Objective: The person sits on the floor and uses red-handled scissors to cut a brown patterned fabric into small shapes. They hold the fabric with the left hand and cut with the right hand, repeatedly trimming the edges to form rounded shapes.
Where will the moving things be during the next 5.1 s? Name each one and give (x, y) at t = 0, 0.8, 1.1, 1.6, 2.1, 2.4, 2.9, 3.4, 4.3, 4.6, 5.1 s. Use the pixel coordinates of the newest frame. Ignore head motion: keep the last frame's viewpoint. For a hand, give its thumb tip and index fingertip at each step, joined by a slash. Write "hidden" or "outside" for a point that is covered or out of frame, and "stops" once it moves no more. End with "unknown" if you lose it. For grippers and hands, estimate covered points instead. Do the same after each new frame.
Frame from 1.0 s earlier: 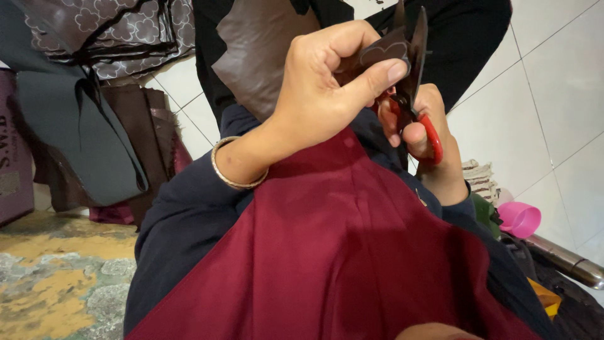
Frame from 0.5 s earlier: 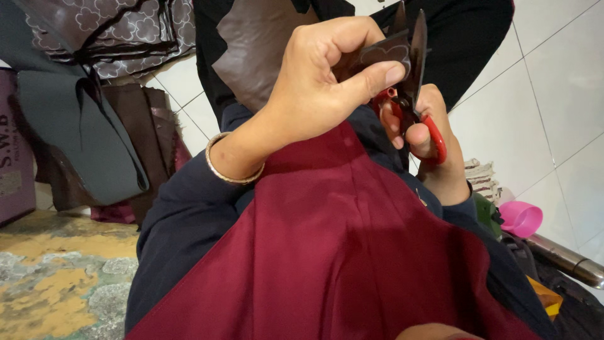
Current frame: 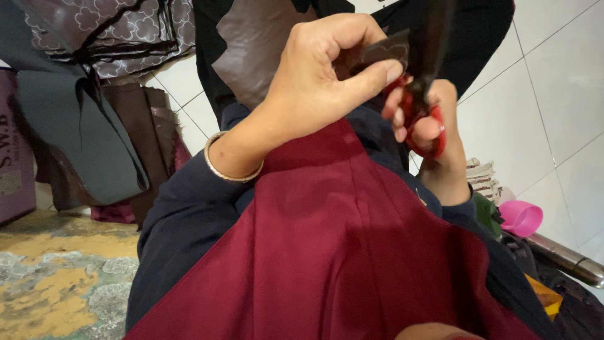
red-handled scissors: (420, 94) (418, 86) (403, 100) (401, 106) (401, 105) (401, 106) (401, 111) (404, 108) (402, 106) (403, 105) (412, 104)
small brown fabric piece with flower outline: (387, 54) (384, 43) (381, 40) (374, 46) (372, 39) (372, 39) (373, 47) (374, 45) (374, 34) (374, 29) (376, 26)
left hand: (393, 67)/(385, 65) (379, 49)/(382, 31) (385, 47)/(382, 31) (382, 55)/(378, 46) (383, 51)/(377, 42) (382, 50)/(376, 42) (383, 58)/(379, 52) (385, 56)/(384, 47) (389, 45)/(376, 49) (389, 44)/(379, 45) (391, 38)/(380, 40)
right hand: (436, 129)/(394, 107) (408, 117)/(387, 84) (393, 132)/(383, 111) (393, 141)/(387, 124) (394, 139)/(385, 123) (393, 139)/(385, 124) (402, 143)/(392, 133) (406, 144)/(395, 131) (406, 142)/(387, 115) (407, 142)/(388, 129) (413, 134)/(406, 123)

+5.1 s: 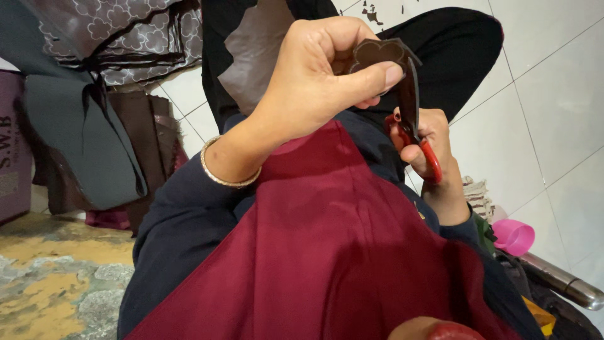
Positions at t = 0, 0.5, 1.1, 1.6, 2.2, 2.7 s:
small brown fabric piece with flower outline: (379, 59) (382, 55) (382, 48) (386, 50) (392, 53) (388, 61)
left hand: (393, 70)/(383, 71) (397, 67)/(388, 64) (395, 61)/(390, 57) (402, 64)/(388, 65) (407, 66)/(397, 66) (400, 74)/(380, 81)
right hand: (412, 158)/(405, 145) (426, 164)/(398, 139) (433, 157)/(400, 137) (428, 163)/(397, 128) (427, 161)/(408, 147) (420, 165)/(420, 151)

